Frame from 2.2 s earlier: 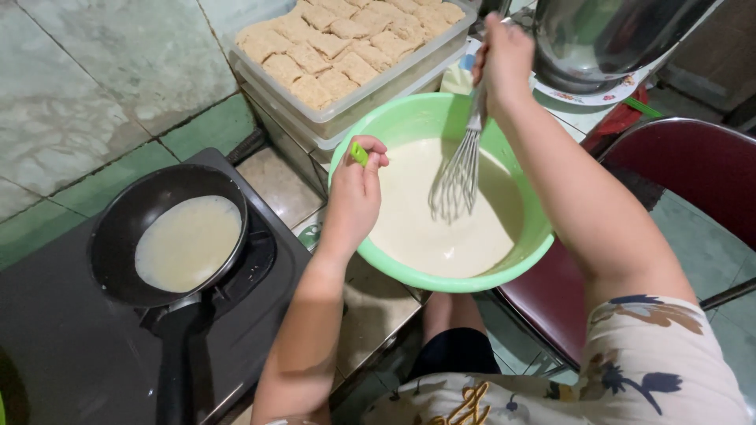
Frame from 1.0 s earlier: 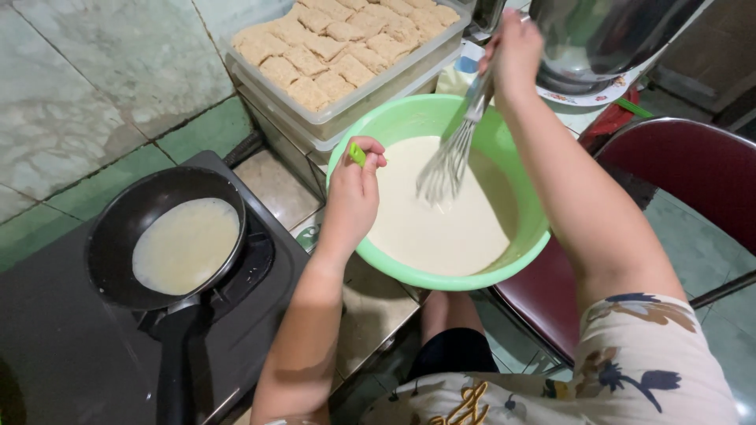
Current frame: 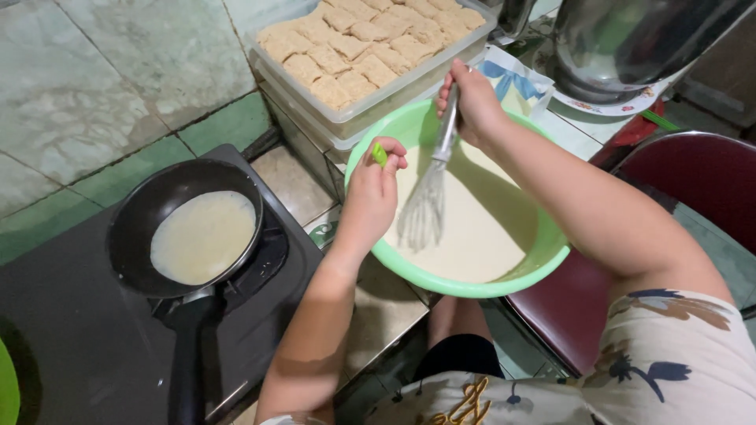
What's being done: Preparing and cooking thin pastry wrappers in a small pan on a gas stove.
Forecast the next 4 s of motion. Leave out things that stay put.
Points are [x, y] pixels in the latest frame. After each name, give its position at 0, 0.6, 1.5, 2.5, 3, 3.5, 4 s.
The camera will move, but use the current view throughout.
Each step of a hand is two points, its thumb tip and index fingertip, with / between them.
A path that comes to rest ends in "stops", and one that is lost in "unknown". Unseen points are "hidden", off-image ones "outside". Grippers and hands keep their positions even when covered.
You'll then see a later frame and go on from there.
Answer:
metal wire whisk: [442, 155] [471, 145] [489, 138] [475, 111] [490, 142] [438, 146] [443, 158]
right hand: [461, 57]/[453, 79] [486, 42]/[478, 66] [514, 24]/[504, 49] [562, 8]/[538, 29] [500, 30]/[493, 54] [468, 57]/[462, 73] [466, 52]/[460, 73]

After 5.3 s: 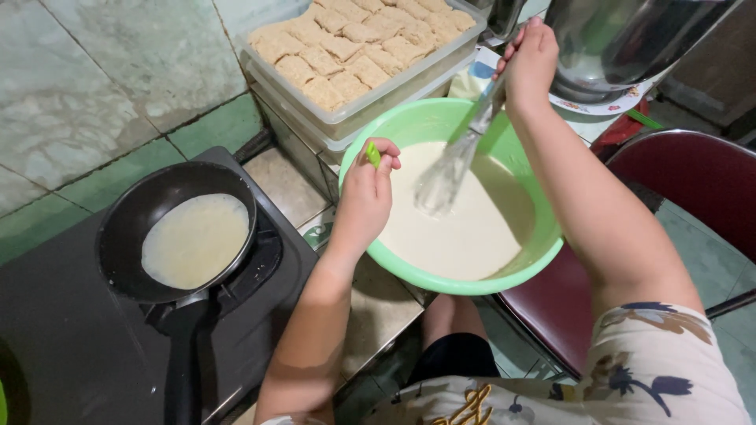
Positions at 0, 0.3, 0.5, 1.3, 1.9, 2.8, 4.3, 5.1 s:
metal wire whisk: [477, 128] [479, 144] [482, 119] [505, 108] [503, 103] [491, 98] [453, 153] [440, 140]
right hand: [533, 18]/[516, 41] [498, 35]/[489, 59] [558, 6]/[537, 29] outside/[577, 10] outside/[543, 7] outside/[525, 8] [482, 48]/[473, 51] [495, 34]/[484, 36]

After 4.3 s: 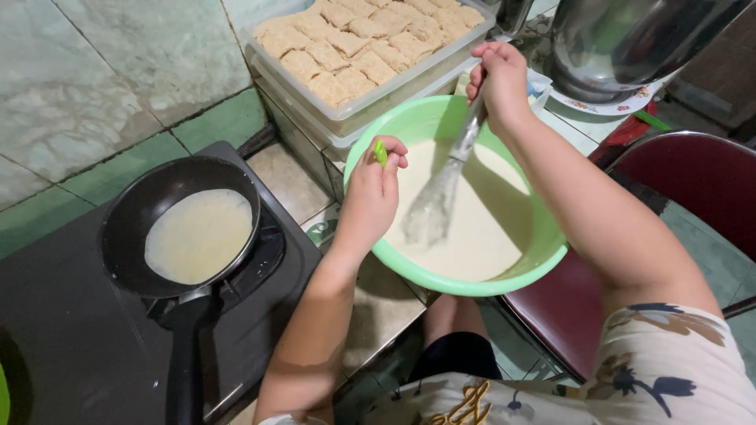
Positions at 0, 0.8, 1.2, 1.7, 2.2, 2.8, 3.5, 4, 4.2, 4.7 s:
metal wire whisk: [459, 153] [446, 140] [480, 141] [491, 129] [480, 114] [492, 114] [503, 157] [467, 157] [486, 138] [500, 127]
right hand: [491, 48]/[482, 51] [505, 33]/[493, 35] [526, 23]/[513, 26] [556, 13]/[544, 17] [577, 4]/outside outside/[579, 5] [493, 45]/[483, 52] [490, 40]/[481, 43] [537, 11]/[529, 11] [562, 4]/[555, 9]

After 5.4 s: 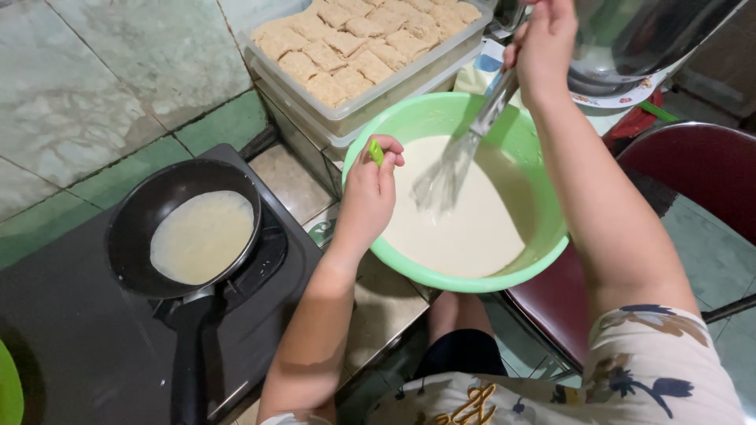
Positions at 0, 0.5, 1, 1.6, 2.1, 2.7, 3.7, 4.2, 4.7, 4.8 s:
metal wire whisk: [478, 128] [496, 135] [491, 128] [492, 136] [514, 126] [501, 115] [554, 122] [516, 105] [567, 179] [555, 194]
lime green plastic ladle: [376, 152] [376, 152] [377, 151] [380, 148] [389, 140] [385, 137] [421, 183] [425, 206] [433, 147] [443, 131]
left hand: [389, 154]/[397, 153] [390, 154]/[396, 153] [391, 153]/[397, 152] [388, 152]/[395, 153] [395, 149]/[401, 144] [394, 146]/[403, 146] [420, 189]/[432, 182] [432, 219]/[448, 206] [434, 155]/[443, 154] [442, 143]/[453, 143]
right hand: outside [538, 4]/[529, 5] [551, 0]/outside [528, 3]/[519, 7] [548, 6]/[537, 12] outside [662, 14]/[658, 18] [581, 18]/[580, 16] [679, 49]/[677, 58] [669, 78]/[670, 87]

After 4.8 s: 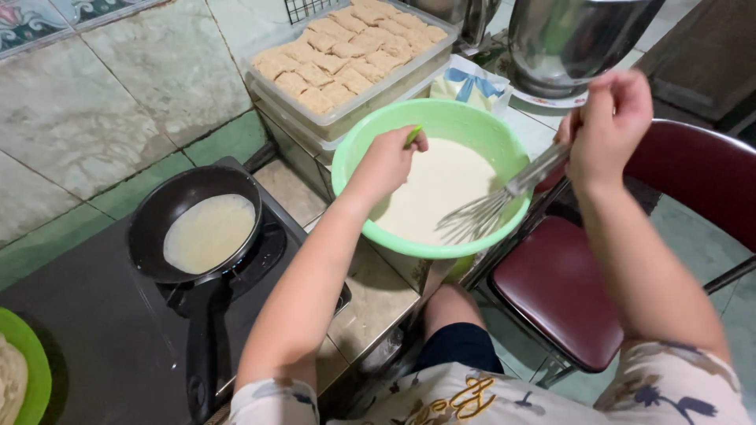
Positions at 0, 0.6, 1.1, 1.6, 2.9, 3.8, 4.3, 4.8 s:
metal wire whisk: [516, 187] [489, 220] [494, 222] [494, 223] [513, 178] [509, 209] [507, 219] [509, 194]
lime green plastic ladle: [412, 137] [449, 158] [408, 146] [430, 164] [433, 189] [457, 158] [427, 168] [418, 200]
left hand: [412, 147]/[422, 146] [454, 152]/[462, 158] [408, 159]/[422, 163] [432, 176]/[434, 183] [427, 204]/[443, 204] [456, 171]/[469, 176] [435, 180]/[442, 189] [405, 211]/[428, 212]
right hand: [595, 79]/[597, 87] [597, 168]/[596, 178] [616, 174]/[614, 182] [613, 176]/[611, 185] [613, 160]/[615, 162] [591, 231]/[594, 220] [591, 237]/[592, 235] [591, 190]/[594, 195]

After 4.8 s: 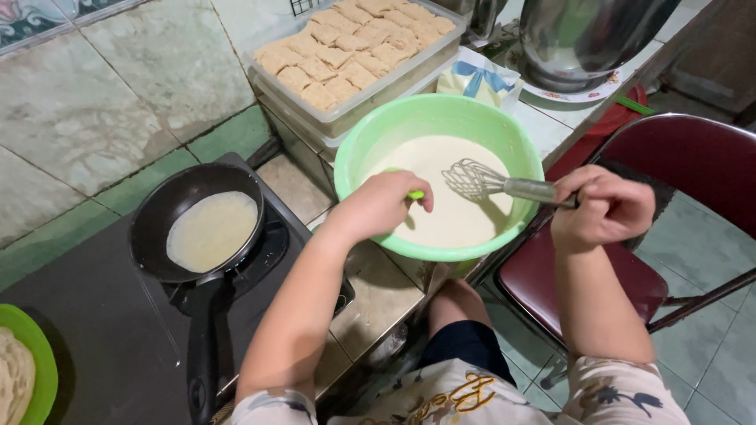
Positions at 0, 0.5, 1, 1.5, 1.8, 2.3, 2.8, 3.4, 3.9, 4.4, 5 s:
metal wire whisk: [513, 187] [527, 141] [537, 151] [529, 148] [527, 146] [518, 149] stops
lime green plastic ladle: [416, 196] [441, 234] [479, 211] [497, 212] [499, 210] [502, 207] [504, 201] [495, 191] [446, 214] stops
left hand: [403, 207]/[427, 207] [440, 248]/[466, 238] [496, 227]/[494, 205] [505, 230]/[507, 207] [507, 227]/[509, 204] [512, 224]/[510, 200] [476, 212]/[479, 196] [353, 291]/[348, 278] [134, 416]/[147, 396] [170, 333]/[213, 309] [209, 329]/[221, 337]
right hand: [598, 185]/[602, 190] [653, 70]/[649, 76] [652, 62]/[652, 59] [635, 70]/[649, 55] [642, 73]/[661, 55] [560, 183]/[557, 148] [569, 163]/[568, 151] [574, 154]/[589, 143] unknown

